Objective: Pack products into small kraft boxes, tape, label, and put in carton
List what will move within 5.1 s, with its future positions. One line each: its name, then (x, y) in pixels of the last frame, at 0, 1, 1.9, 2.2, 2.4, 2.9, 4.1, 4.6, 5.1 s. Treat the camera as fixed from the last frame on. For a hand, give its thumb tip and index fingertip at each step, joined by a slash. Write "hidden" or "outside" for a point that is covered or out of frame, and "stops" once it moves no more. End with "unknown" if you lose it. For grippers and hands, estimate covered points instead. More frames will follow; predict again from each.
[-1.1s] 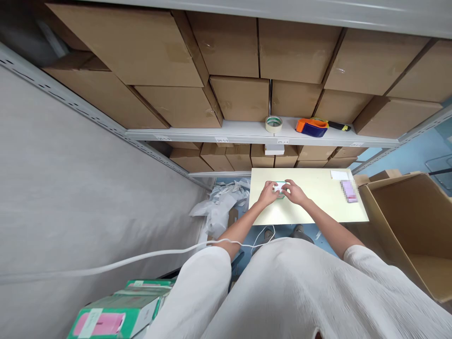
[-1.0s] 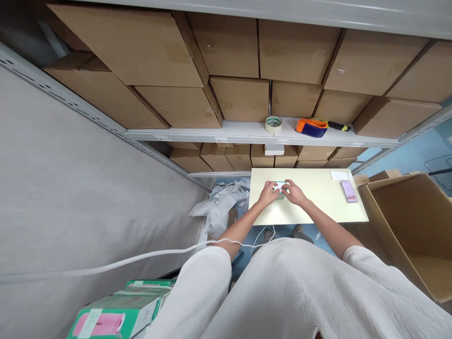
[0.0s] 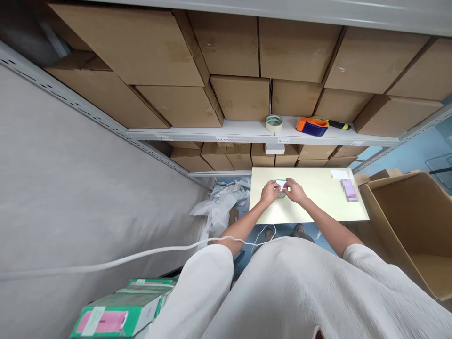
small green and white product box: (281, 188) (281, 188) (282, 188) (285, 190) (284, 192) (285, 192) (284, 190) (276, 182) (264, 172)

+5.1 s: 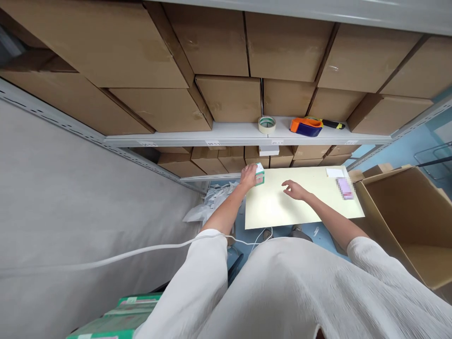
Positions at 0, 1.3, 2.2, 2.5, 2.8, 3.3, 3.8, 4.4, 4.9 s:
orange and blue tape dispenser: (306, 127) (306, 127) (305, 127) (320, 150) (334, 187) (337, 195) stops
left hand: (258, 177)/(260, 169) (293, 197)/(293, 190) (299, 200)/(300, 196) (306, 198)/(308, 194) (313, 200)/(315, 197) (315, 202)/(317, 199) (311, 206)/(312, 201) (273, 311)/(268, 302) outside
right hand: (285, 190)/(281, 187) (308, 189)/(304, 185) (308, 131)/(307, 127) (322, 162)/(321, 157) (333, 195)/(333, 192) (334, 201)/(334, 197) (323, 195)/(320, 195) (273, 285)/(272, 286) outside

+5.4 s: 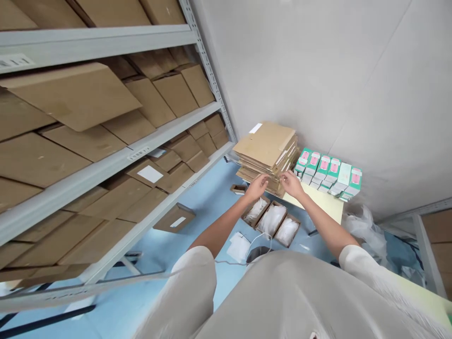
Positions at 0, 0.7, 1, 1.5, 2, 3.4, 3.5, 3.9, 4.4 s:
kraft cardboard box with white label: (265, 143) (262, 143) (262, 140) (275, 136) (339, 185) outside outside outside outside
left hand: (266, 182)/(270, 177) (251, 161)/(260, 156) (250, 156)/(262, 150) (263, 154)/(276, 149) (324, 203)/(340, 208) outside outside outside outside
right hand: (281, 180)/(279, 178) (266, 169)/(265, 161) (265, 161)/(264, 151) (279, 160)/(276, 148) (341, 222)/(342, 205) outside outside outside outside

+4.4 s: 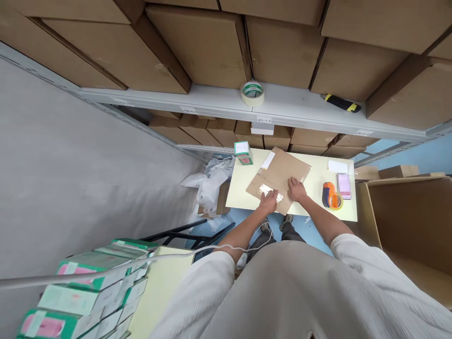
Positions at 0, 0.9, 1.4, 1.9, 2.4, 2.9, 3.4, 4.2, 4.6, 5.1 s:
kraft cardboard box with white label: (279, 179) (285, 183) (285, 183) (285, 181) (289, 177) (287, 171) (286, 174) (288, 173) (288, 174) (287, 177)
left hand: (275, 203)/(279, 190) (271, 193)/(272, 183) (270, 187)/(270, 180) (265, 179)/(262, 175) (264, 166)/(258, 159) unknown
right hand: (289, 191)/(289, 179) (301, 189)/(301, 185) (300, 179)/(304, 175) (307, 174)/(316, 167) (314, 175)/(323, 168) (323, 172)/(315, 173) (308, 178)/(313, 181) (308, 181)/(314, 157) (310, 182)/(315, 157) (312, 181)/(312, 168)

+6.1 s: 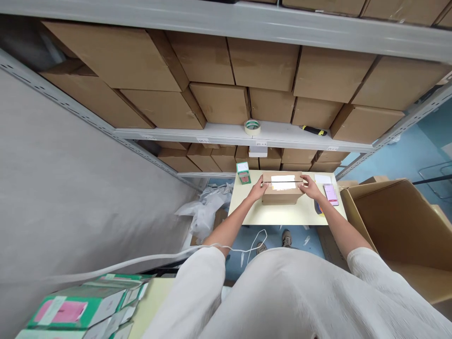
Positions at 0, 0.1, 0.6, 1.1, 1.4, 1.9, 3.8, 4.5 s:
orange and blue tape dispenser: (319, 207) (319, 207) (319, 207) (319, 207) (319, 207) (324, 198) (289, 179) (294, 180)
kraft cardboard box with white label: (283, 187) (285, 189) (283, 197) (280, 196) (281, 194) (283, 193) (280, 195) (281, 197)
right hand: (298, 185)/(300, 178) (300, 187)/(301, 179) (299, 195)/(299, 186) (297, 193)/(296, 184) (298, 192)/(298, 185) (316, 205)/(320, 205) (292, 189)/(294, 181) (295, 190)/(299, 182)

